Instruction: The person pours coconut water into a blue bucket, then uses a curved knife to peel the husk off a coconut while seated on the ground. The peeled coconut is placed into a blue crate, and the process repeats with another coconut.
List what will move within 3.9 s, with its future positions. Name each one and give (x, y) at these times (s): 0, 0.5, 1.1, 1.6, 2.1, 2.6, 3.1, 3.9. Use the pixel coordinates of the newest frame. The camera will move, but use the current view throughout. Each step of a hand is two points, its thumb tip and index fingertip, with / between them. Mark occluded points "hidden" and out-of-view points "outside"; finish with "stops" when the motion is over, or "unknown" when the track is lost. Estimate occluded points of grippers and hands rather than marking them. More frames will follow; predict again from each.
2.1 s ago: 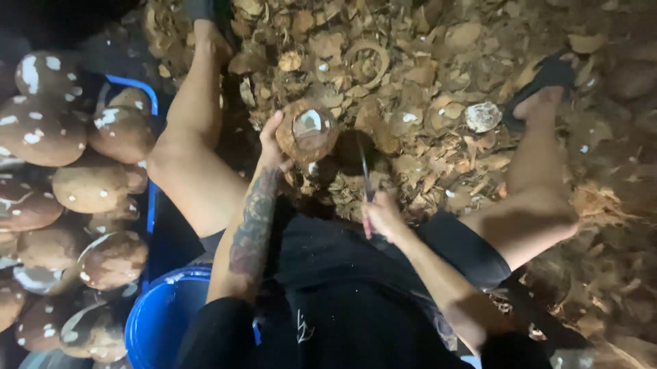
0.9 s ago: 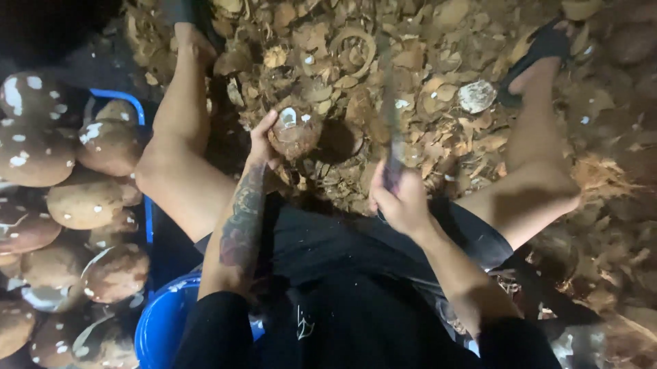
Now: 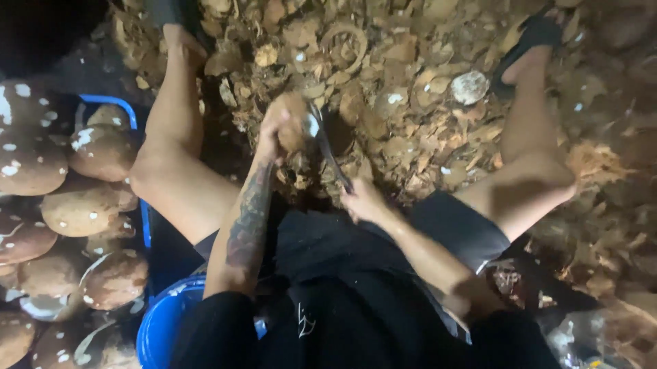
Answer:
curved knife: (327, 152) (326, 149) (335, 154) (340, 144) (440, 217) (497, 182) (370, 144) (340, 141)
left hand: (289, 106)/(287, 93) (286, 114)/(287, 93) (279, 102)/(294, 101) (279, 102)/(291, 102) (284, 107)/(290, 97) (260, 111)/(287, 113) (269, 114)/(281, 101) (270, 99)/(291, 97)
right hand: (341, 198)/(345, 203) (342, 198)/(352, 200) (349, 185)/(352, 191) (344, 186)/(346, 166) (323, 184)/(326, 185) (377, 220)/(377, 233) (359, 193)/(364, 205) (337, 184)/(345, 184)

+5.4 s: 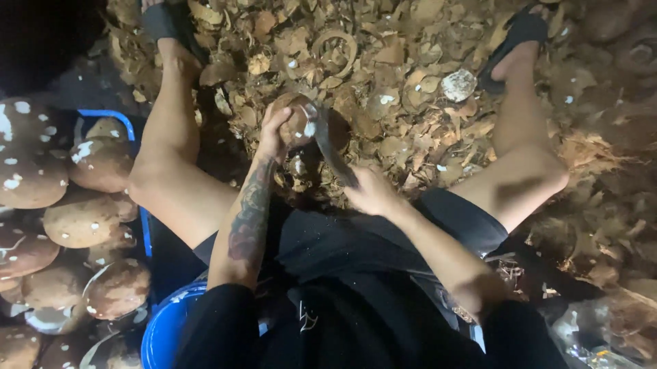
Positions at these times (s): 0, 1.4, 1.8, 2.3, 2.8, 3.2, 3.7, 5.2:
curved knife: (330, 149) (352, 150) (334, 161) (338, 144) (326, 155) (363, 149) (334, 156) (345, 165)
left hand: (291, 106)/(287, 98) (254, 112)/(284, 107) (277, 114)/(287, 102) (275, 110)/(292, 109) (271, 107)/(284, 107) (254, 100)/(273, 84) (273, 105)/(290, 106) (270, 105)/(288, 106)
right hand: (345, 189)/(346, 182) (352, 189)/(358, 200) (336, 192)/(340, 200) (347, 198)/(353, 201) (338, 196)/(344, 195) (339, 207)/(346, 230) (348, 192)/(350, 193) (341, 191)/(345, 181)

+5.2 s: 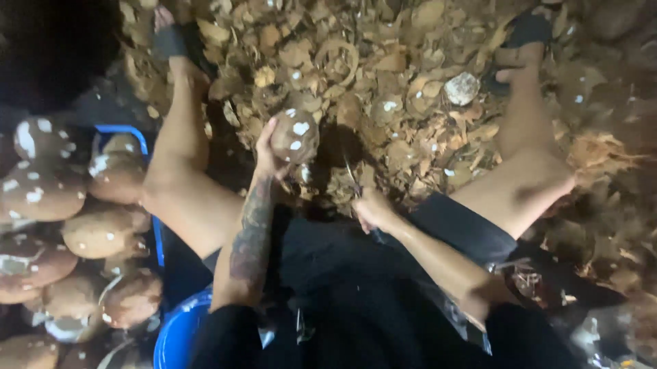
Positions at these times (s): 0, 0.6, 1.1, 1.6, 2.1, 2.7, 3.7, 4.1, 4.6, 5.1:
brown coconut: (294, 136) (301, 135) (297, 140) (300, 135) (305, 131) (304, 136) (296, 132) (325, 160) (309, 149) (307, 142)
curved knife: (350, 172) (346, 158) (348, 169) (356, 176) (336, 162) (355, 181) (330, 166) (434, 140) (363, 177) (340, 163)
left hand: (277, 115)/(294, 116) (281, 119)/(297, 120) (276, 118)/(294, 114) (272, 111)/(295, 111) (293, 113)/(306, 114) (289, 109)/(300, 113) (284, 113)/(301, 119) (307, 136)/(323, 133) (291, 128)/(309, 115) (296, 126)/(300, 113)
right hand: (347, 198)/(350, 188) (350, 200)/(355, 210) (353, 202)/(360, 211) (349, 203)/(355, 219) (348, 195)/(352, 184) (349, 199)/(351, 191) (350, 207)/(350, 196) (370, 192)/(377, 193) (359, 202)/(361, 208) (345, 204)/(351, 215)

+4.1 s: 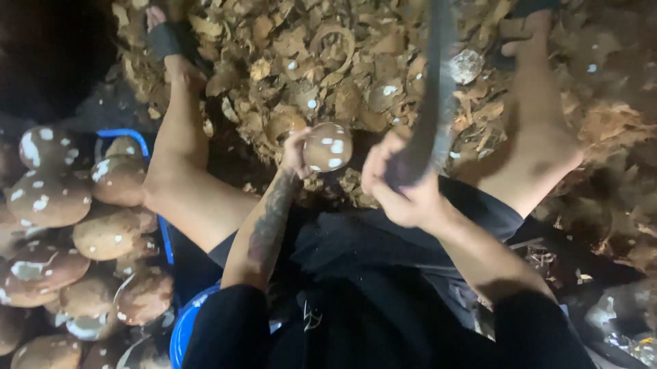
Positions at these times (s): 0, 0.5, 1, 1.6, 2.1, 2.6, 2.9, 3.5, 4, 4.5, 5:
brown coconut: (326, 148) (309, 138) (307, 131) (283, 107) (297, 124) (292, 124) (290, 125) (299, 128) (298, 133) (292, 137) (297, 140)
curved knife: (433, 118) (366, 162) (341, 150) (323, 141) (347, 154) (466, 263) (341, 144) (335, 147) (359, 160) (334, 151) (338, 154)
left hand: (306, 124)/(323, 121) (290, 118)/(308, 103) (295, 115)/(299, 102) (257, 96)/(275, 83) (294, 120)/(291, 91) (267, 107)/(290, 108) (252, 112)/(289, 89) (276, 110)/(292, 108) (284, 105)/(297, 107) (275, 110)/(293, 108) (277, 111)/(284, 110)
right hand: (370, 177)/(377, 177) (363, 188)/(366, 194) (350, 192)/(355, 202) (340, 206)/(349, 218) (353, 190)/(360, 201) (367, 201)/(375, 215) (349, 191)/(357, 201) (345, 192)/(351, 202) (363, 186)/(365, 188) (357, 190)/(357, 177) (357, 196)/(362, 195)

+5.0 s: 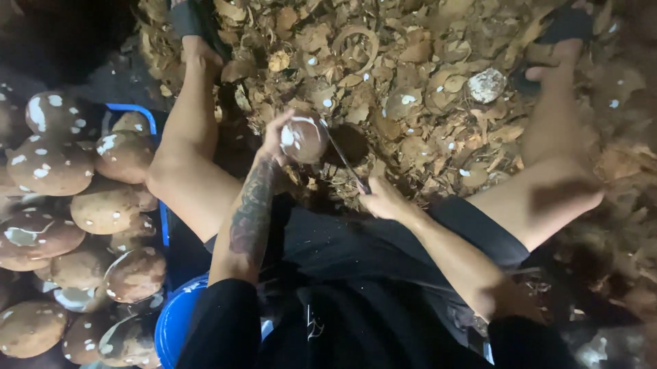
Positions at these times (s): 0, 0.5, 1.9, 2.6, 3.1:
brown coconut: (304, 138) (291, 137) (324, 144) (28, 277) (92, 310)
curved knife: (344, 159) (360, 157) (391, 118) hidden hidden
left hand: (287, 108)/(294, 107) (275, 98)/(297, 103) (319, 113)/(326, 117) (1, 295)/(25, 302) (41, 351)/(64, 318)
right hand: (358, 203)/(363, 202) (368, 196)/(375, 205) (349, 150)/(354, 134) (64, 276)/(6, 245) (124, 285)/(99, 273)

